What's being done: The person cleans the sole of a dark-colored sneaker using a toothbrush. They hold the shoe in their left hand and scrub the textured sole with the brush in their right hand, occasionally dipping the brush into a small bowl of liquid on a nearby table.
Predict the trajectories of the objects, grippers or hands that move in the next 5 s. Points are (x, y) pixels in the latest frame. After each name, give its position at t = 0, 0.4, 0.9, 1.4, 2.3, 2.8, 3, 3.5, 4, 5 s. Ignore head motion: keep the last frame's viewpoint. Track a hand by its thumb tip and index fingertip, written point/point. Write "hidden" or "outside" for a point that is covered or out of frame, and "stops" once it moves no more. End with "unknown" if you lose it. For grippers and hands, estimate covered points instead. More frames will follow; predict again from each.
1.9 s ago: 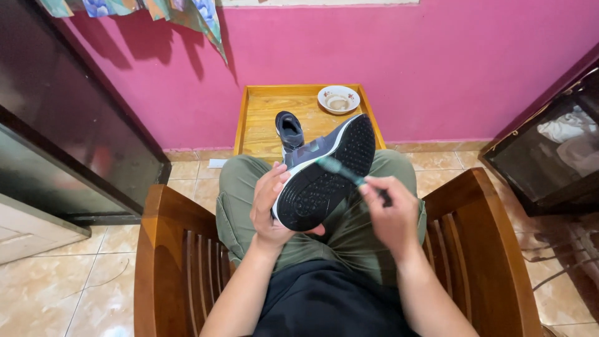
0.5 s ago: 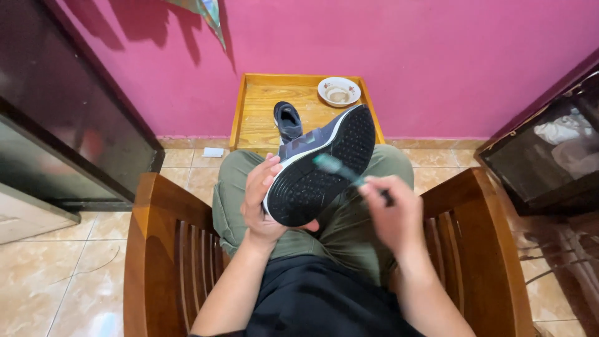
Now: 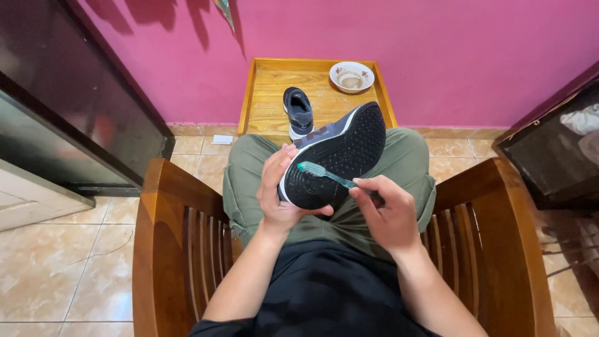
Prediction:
green toothbrush: (338, 179) (338, 184) (359, 163) (364, 161) (347, 174) (360, 164) (375, 151) (367, 160) (374, 152) (350, 179)
left hand: (338, 210)/(288, 160) (340, 212)/(295, 159) (343, 208)/(305, 154) (343, 207)/(308, 152) (345, 214)/(300, 167) (336, 213)/(296, 167) (340, 215)/(302, 168) (343, 217)/(307, 168) (341, 216)/(298, 166) (341, 215)/(292, 165)
right hand: (352, 188)/(354, 184) (352, 191)/(356, 183) (374, 178)/(376, 170) (379, 176)/(382, 170) (357, 183)/(359, 178) (370, 175)/(373, 171) (384, 166)/(386, 163) (373, 173)/(377, 167) (385, 170)/(386, 165) (355, 191)/(358, 184)

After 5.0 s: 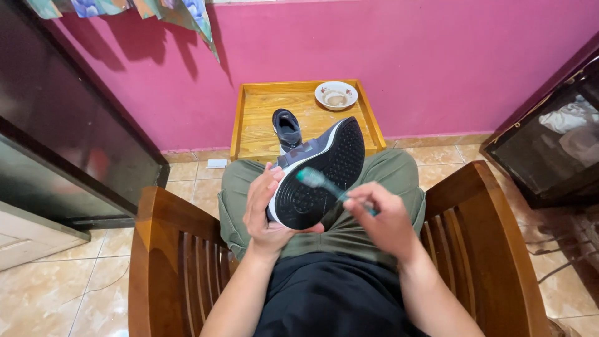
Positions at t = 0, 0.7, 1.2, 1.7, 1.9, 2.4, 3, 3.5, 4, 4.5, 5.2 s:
dark gray sneaker with black sole: (316, 173) (315, 173) (316, 177) (312, 173) (315, 176) (321, 184) (327, 183) (331, 191) (335, 192) (321, 187) (296, 170)
green toothbrush: (337, 192) (318, 203) (336, 190) (350, 164) (344, 178) (367, 169) (381, 192) (393, 154) (394, 151) (371, 170) (350, 180)
left hand: (327, 227)/(277, 183) (328, 218)/(282, 175) (327, 220)/(283, 171) (324, 223)/(275, 179) (328, 226)/(280, 182) (294, 244)/(290, 217) (319, 253)/(333, 249) (331, 254)/(333, 250) (342, 271)/(316, 252) (308, 240)/(276, 215) (284, 229)/(225, 186)
right hand: (343, 203)/(345, 196) (334, 214)/(335, 207) (345, 198)/(347, 192) (359, 180)/(361, 177) (351, 191)/(352, 189) (374, 183)/(377, 177) (399, 206)/(395, 198) (405, 175)/(405, 172) (396, 169)/(397, 173) (380, 184)/(380, 184) (361, 196)/(360, 191)

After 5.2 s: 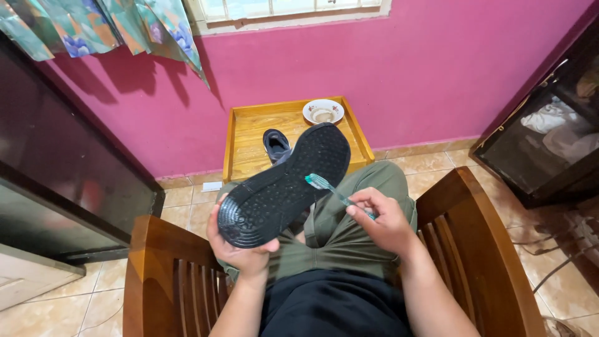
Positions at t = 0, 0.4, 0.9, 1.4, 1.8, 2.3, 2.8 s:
dark gray sneaker with black sole: (285, 189) (282, 187) (279, 193) (300, 209) (301, 205) (290, 202) (292, 203)
green toothbrush: (340, 195) (363, 178) (367, 167) (368, 176) (355, 185) (366, 178) (368, 181)
left hand: (276, 248)/(215, 210) (266, 251)/(207, 213) (272, 263)/(207, 226) (297, 286)/(236, 248) (299, 277)/(244, 239) (293, 271)/(233, 235) (294, 272)/(232, 237)
right hand: (351, 210)/(350, 205) (370, 194)/(371, 191) (377, 188)/(378, 190) (373, 193)/(378, 193) (364, 202)/(368, 203) (381, 195)/(382, 190) (382, 198)/(383, 191)

